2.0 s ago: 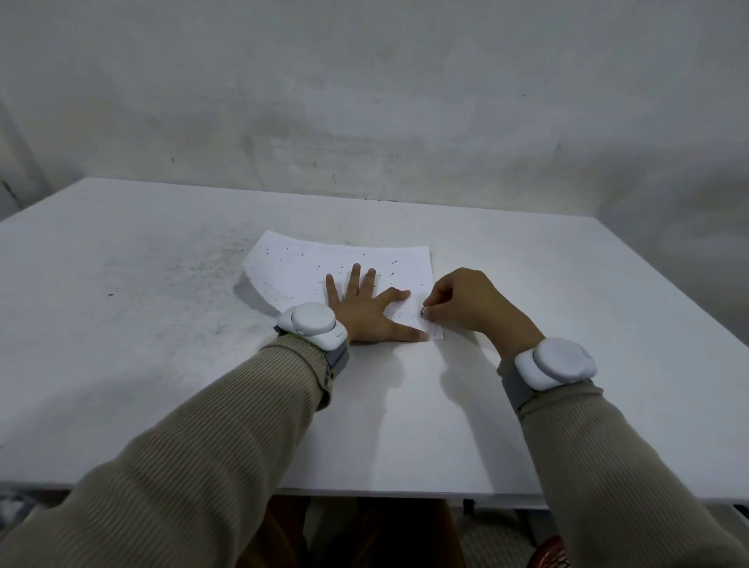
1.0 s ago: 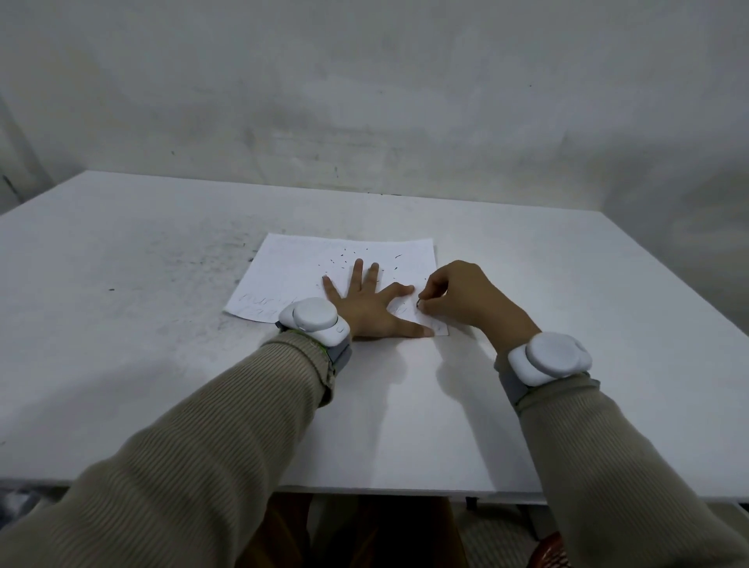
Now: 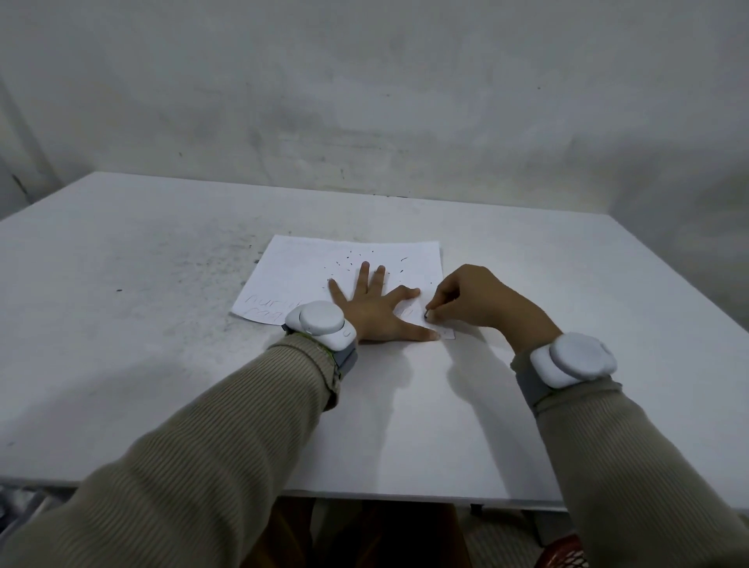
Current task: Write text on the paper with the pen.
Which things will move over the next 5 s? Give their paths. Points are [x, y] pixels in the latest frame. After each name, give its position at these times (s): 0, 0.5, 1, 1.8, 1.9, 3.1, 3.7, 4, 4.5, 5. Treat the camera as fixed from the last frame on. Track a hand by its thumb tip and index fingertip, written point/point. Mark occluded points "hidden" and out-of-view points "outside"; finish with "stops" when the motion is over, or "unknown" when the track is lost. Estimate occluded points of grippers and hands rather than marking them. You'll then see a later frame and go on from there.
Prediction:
small eraser: [427, 314] [419, 303] [414, 308] [409, 304] [407, 312] [402, 312] [401, 308] [419, 301] [417, 304] [391, 312]
left hand: [437, 336]/[416, 289] [437, 337]/[416, 290] [438, 337]/[417, 293] [437, 336]/[415, 296] [436, 335]/[414, 296] [373, 323]/[369, 280] stops
right hand: [431, 315]/[432, 315] [426, 302]/[428, 307] [422, 309]/[422, 312] [418, 305]/[418, 310] [416, 312]/[417, 317] [412, 311]/[411, 316] [411, 311]/[413, 315] [427, 300]/[426, 302] [422, 307]/[423, 310] [400, 313]/[401, 316]

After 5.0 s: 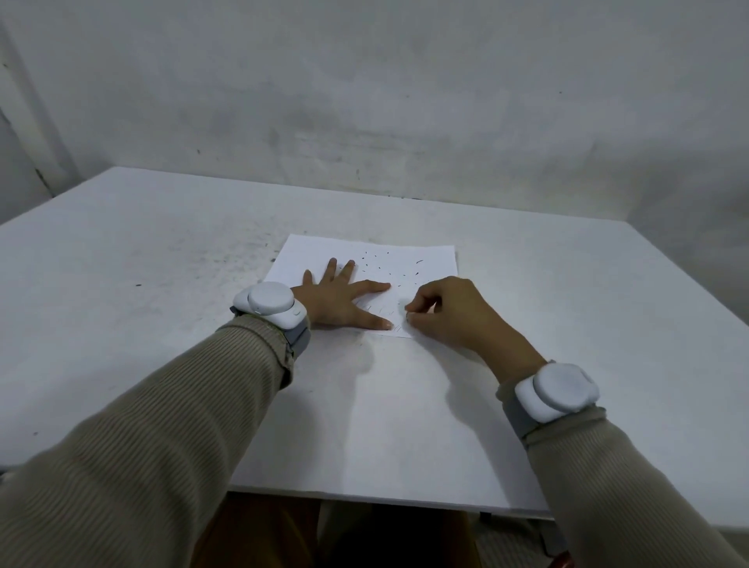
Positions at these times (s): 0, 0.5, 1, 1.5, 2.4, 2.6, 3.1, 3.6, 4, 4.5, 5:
small eraser: [407, 315] [414, 305] [417, 299] [407, 318] [423, 306] [403, 314] [399, 317] [402, 300] [395, 296] [391, 296] [385, 306]
right hand: [416, 316]/[416, 320] [424, 304]/[425, 309] [424, 301]/[423, 305] [417, 321]/[419, 325] [430, 308]/[431, 311] [413, 315]/[413, 319] [408, 314]/[409, 320] [410, 300]/[412, 303] [403, 294]/[402, 299] [400, 297]/[399, 301] [394, 305]/[392, 308]

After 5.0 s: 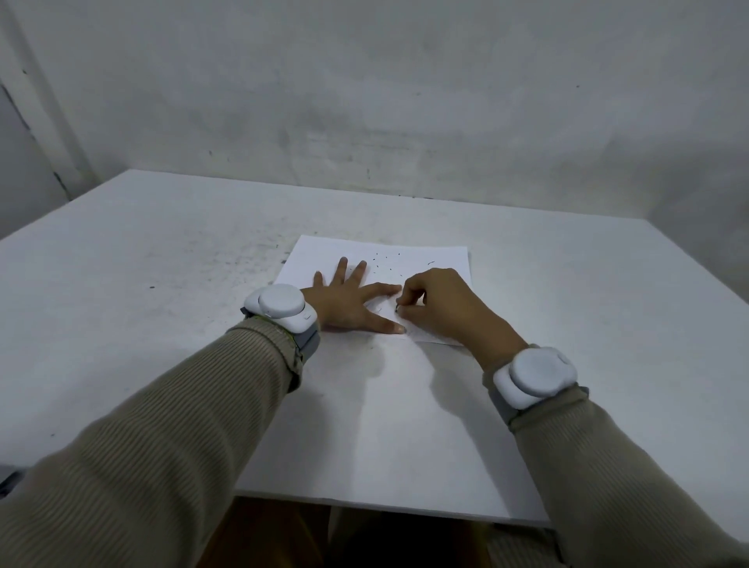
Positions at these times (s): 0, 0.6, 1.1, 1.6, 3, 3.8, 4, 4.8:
small eraser: [397, 308] [391, 313] [391, 302] [416, 303] [416, 318] [378, 299] [373, 306] [380, 301]
left hand: [402, 331]/[396, 285] [400, 331]/[395, 285] [400, 330]/[395, 285] [401, 329]/[397, 284] [349, 318]/[342, 275] stops
right hand: [406, 307]/[404, 310] [397, 312]/[397, 313] [396, 302]/[399, 303] [420, 303]/[426, 306] [425, 318]/[429, 322] [386, 301]/[384, 304] [383, 304]/[384, 308] [389, 303]/[390, 307]

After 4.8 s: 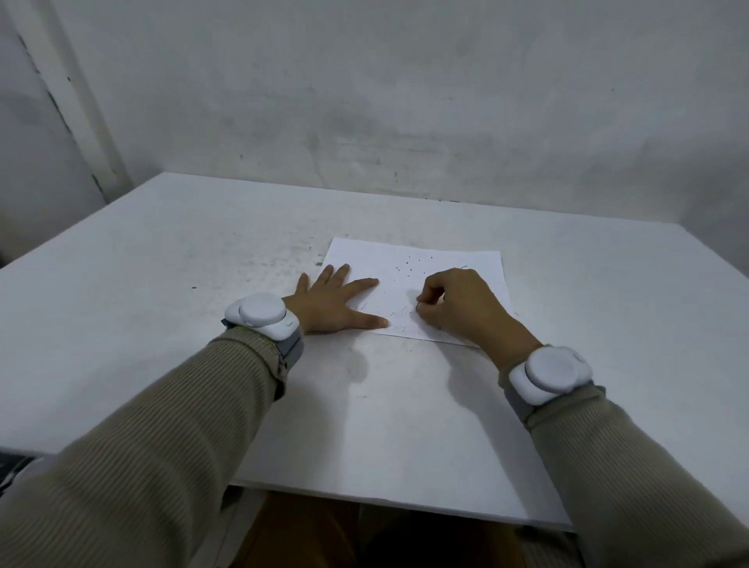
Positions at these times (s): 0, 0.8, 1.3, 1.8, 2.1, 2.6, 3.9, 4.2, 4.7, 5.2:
small eraser: [418, 305] [420, 300] [417, 302] [394, 315] [399, 305] [390, 316] [392, 307] [394, 311] [392, 305] [409, 298]
left hand: [386, 322]/[375, 278] [386, 322]/[375, 277] [386, 323]/[375, 278] [386, 322]/[374, 277] [386, 323]/[374, 278] [386, 322]/[375, 277] [386, 321]/[375, 277] [388, 321]/[376, 277] [387, 322]/[375, 277] [372, 317]/[357, 277]
right hand: [427, 306]/[427, 311] [429, 303]/[427, 305] [424, 303]/[421, 305] [402, 318]/[401, 324] [408, 307]/[406, 311] [398, 316]/[398, 321] [399, 308]/[398, 311] [402, 312]/[400, 318] [404, 302]/[399, 307] [415, 296]/[416, 299]

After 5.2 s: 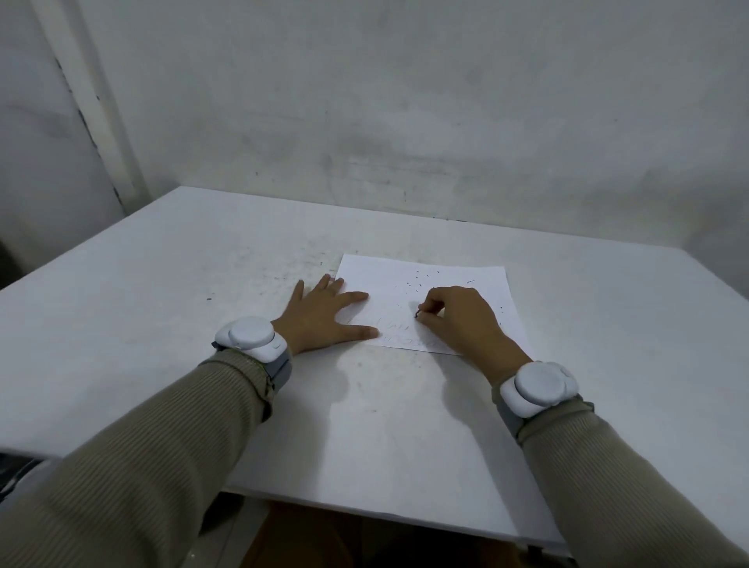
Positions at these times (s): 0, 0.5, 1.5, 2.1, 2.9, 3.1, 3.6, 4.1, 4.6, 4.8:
small eraser: [418, 314] [391, 314] [384, 320] [411, 313] [402, 312] [378, 327] [394, 321] [416, 319] [417, 318] [394, 327]
right hand: [424, 313]/[425, 315] [401, 314]/[394, 319] [394, 317]/[392, 324] [421, 317]/[421, 320] [411, 314]/[409, 318] [388, 327]/[385, 327] [399, 324]/[402, 329] [423, 321]/[423, 326] [423, 320]/[423, 323] [400, 332]/[401, 335]

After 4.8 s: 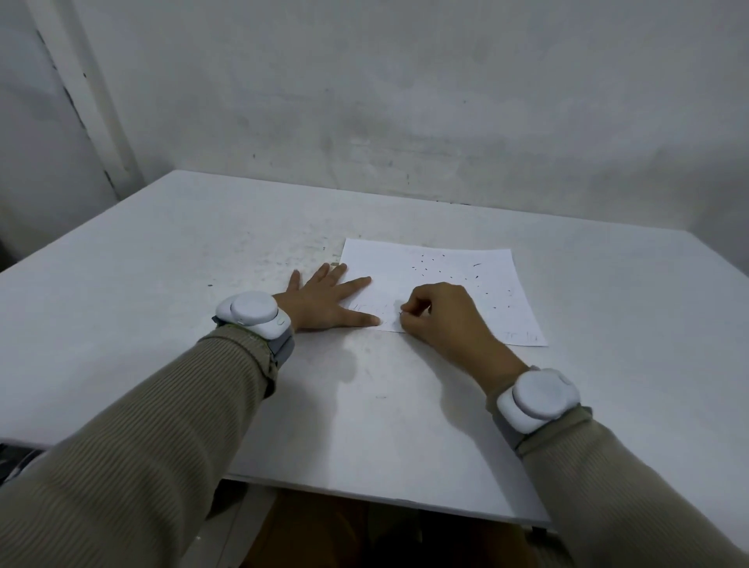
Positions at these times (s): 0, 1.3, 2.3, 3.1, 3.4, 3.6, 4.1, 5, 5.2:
small eraser: [401, 313] [412, 307] [390, 295] [420, 300] [426, 301] [396, 313] [381, 306] [376, 299] [377, 298]
right hand: [408, 318]/[408, 321] [416, 307]/[420, 315] [396, 295]/[393, 299] [430, 301]/[427, 306] [435, 305]/[434, 308] [407, 313]/[406, 318] [387, 306]/[387, 309] [380, 297]/[380, 300] [382, 297]/[382, 298]

